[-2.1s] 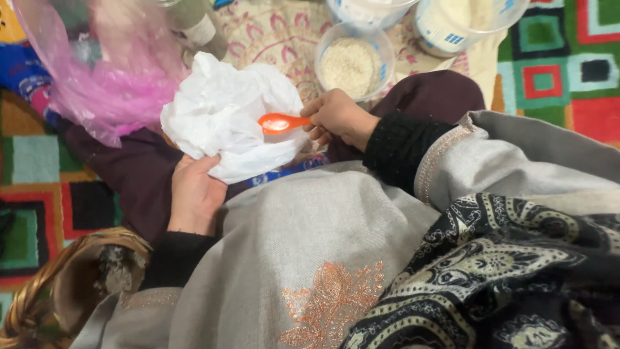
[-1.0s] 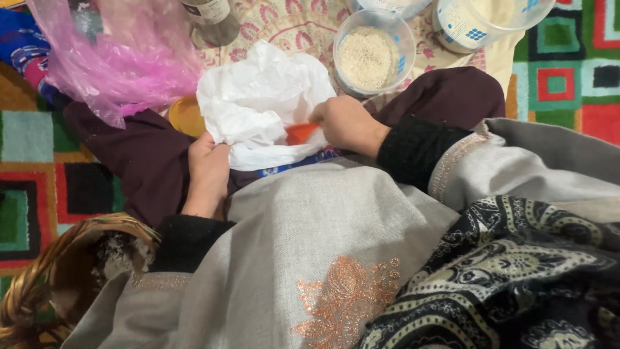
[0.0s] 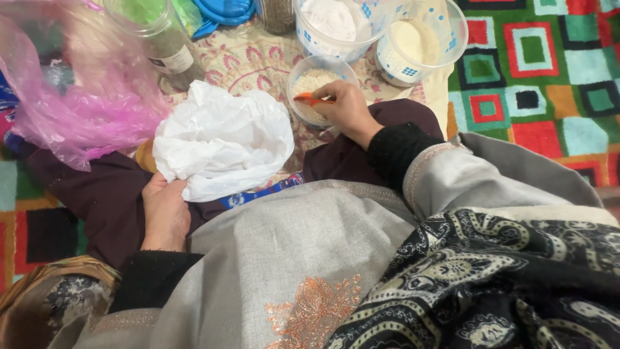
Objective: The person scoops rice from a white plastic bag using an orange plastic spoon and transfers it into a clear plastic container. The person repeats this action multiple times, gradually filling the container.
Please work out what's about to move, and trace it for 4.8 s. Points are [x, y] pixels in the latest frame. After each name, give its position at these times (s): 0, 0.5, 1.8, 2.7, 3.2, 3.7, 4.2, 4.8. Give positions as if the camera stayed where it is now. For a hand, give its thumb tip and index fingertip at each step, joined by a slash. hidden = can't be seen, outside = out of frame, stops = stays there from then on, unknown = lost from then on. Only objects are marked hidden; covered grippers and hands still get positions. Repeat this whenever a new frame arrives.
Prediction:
orange plastic spoon: [310, 99] [335, 79] [337, 91] [308, 113] [322, 82] [333, 88] [333, 91] [342, 95]
white plastic bag: [223, 141] [225, 142] [222, 142] [222, 143] [221, 143] [221, 145] [222, 148] [211, 144]
left hand: [193, 179]/[183, 153] [196, 176]/[184, 154] [192, 180]/[182, 153] [193, 180]/[182, 153] [193, 181]/[184, 156] [191, 180]/[182, 158] [192, 183]/[183, 161] [141, 159]/[146, 149]
right hand: [315, 105]/[311, 93] [332, 75]/[333, 77] [339, 84]/[336, 94] [310, 114]/[312, 110] [324, 83]/[328, 80] [341, 80]/[344, 82] [347, 83]/[348, 87] [348, 89]/[350, 86]

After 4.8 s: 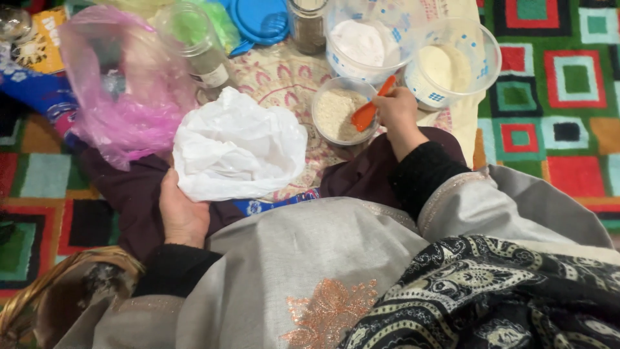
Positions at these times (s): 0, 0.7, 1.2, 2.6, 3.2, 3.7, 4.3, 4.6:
orange plastic spoon: [370, 109] [363, 103] [368, 110] [261, 109] [271, 97] [276, 89] [407, 100] [379, 101]
white plastic bag: [238, 147] [256, 160] [256, 156] [264, 141] [268, 137] [267, 139] [270, 135] [267, 139]
small clear plastic container: [345, 111] [344, 110] [340, 110] [292, 111] [303, 94] [311, 91] [379, 98] [354, 103]
left hand: [175, 156]/[181, 147] [227, 176]/[214, 169] [220, 171]/[218, 175] [221, 174]/[230, 173] [222, 174]/[232, 166] [223, 175]/[229, 177] [230, 164]/[230, 158] [229, 171]/[232, 168]
right hand: [376, 103]/[378, 100] [349, 93]/[366, 90] [369, 103]/[374, 91] [275, 102]/[266, 95] [286, 92]/[280, 87] [290, 82]/[284, 80] [409, 89]/[414, 74] [386, 87]/[385, 94]

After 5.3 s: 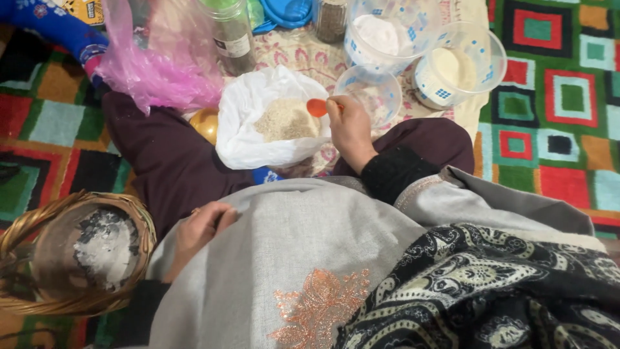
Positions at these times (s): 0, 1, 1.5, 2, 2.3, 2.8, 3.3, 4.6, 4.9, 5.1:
orange plastic spoon: [320, 108] [320, 119] [386, 84] [324, 111] [319, 123] [333, 111] [378, 79] [346, 99] [372, 87] [352, 72]
left hand: [232, 209]/[233, 211] [229, 196]/[232, 197] [227, 195]/[230, 197] [227, 196]/[229, 197] [228, 195]/[230, 195] stops
right hand: [327, 98]/[326, 96] [346, 112]/[337, 114] [397, 90]/[396, 84] [333, 110]/[330, 106] [333, 119]/[328, 119] [363, 112]/[352, 112] [379, 98]/[380, 83] [375, 101]/[367, 100] [378, 97]/[379, 89] [353, 102]/[351, 85]

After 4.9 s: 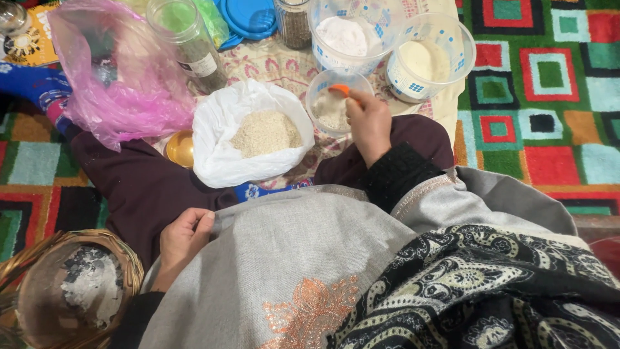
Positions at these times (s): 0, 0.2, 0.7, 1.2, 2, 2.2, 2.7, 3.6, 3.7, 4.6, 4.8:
orange plastic spoon: [343, 91] [319, 80] [293, 135] [305, 124] [302, 122] [301, 143] [299, 138] [340, 85] [313, 95] [298, 128] [313, 108]
right hand: [349, 101]/[350, 92] [324, 109]/[319, 93] [304, 134]/[298, 132] [331, 122]/[322, 122] [318, 118]/[316, 115] [311, 138]/[308, 140] [314, 129]/[309, 133] [344, 104]/[345, 88] [332, 108]/[327, 95] [323, 130]/[314, 126] [339, 117]/[332, 110]

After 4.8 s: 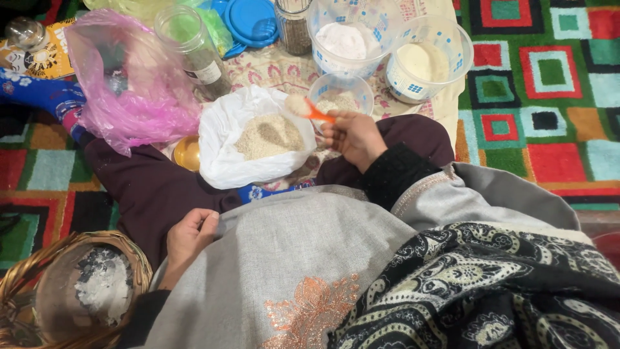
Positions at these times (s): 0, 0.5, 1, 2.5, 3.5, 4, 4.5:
orange plastic spoon: [312, 111] [334, 87] [275, 106] [351, 85] [289, 139] [317, 106] [309, 93]
right hand: [337, 119]/[330, 113] [343, 105]/[345, 90] [282, 123]/[279, 112] [360, 88]/[358, 85] [306, 130]/[300, 134] [343, 105]/[334, 105] [322, 107]/[317, 96]

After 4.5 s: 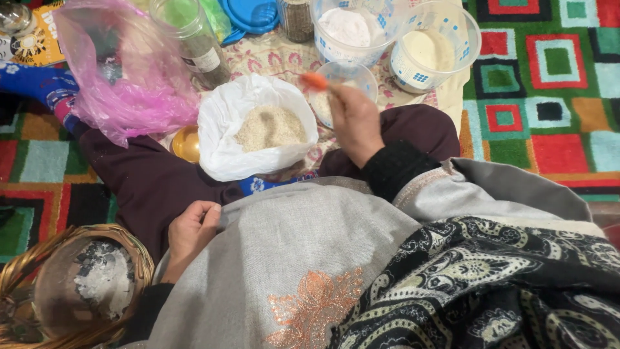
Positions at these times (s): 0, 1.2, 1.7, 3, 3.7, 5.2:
orange plastic spoon: [316, 82] [304, 111] [346, 112] [290, 134] [326, 99] [289, 128]
left hand: [215, 208]/[218, 208] [217, 205]/[221, 205] [216, 207]/[219, 206] [243, 136]/[227, 120] [217, 157]/[208, 146] [218, 154]/[210, 142]
right hand: [329, 97]/[323, 85] [329, 114]/[323, 111] [348, 107]/[350, 103] [303, 129]/[304, 132] [353, 103]/[344, 101] [308, 126]/[303, 125]

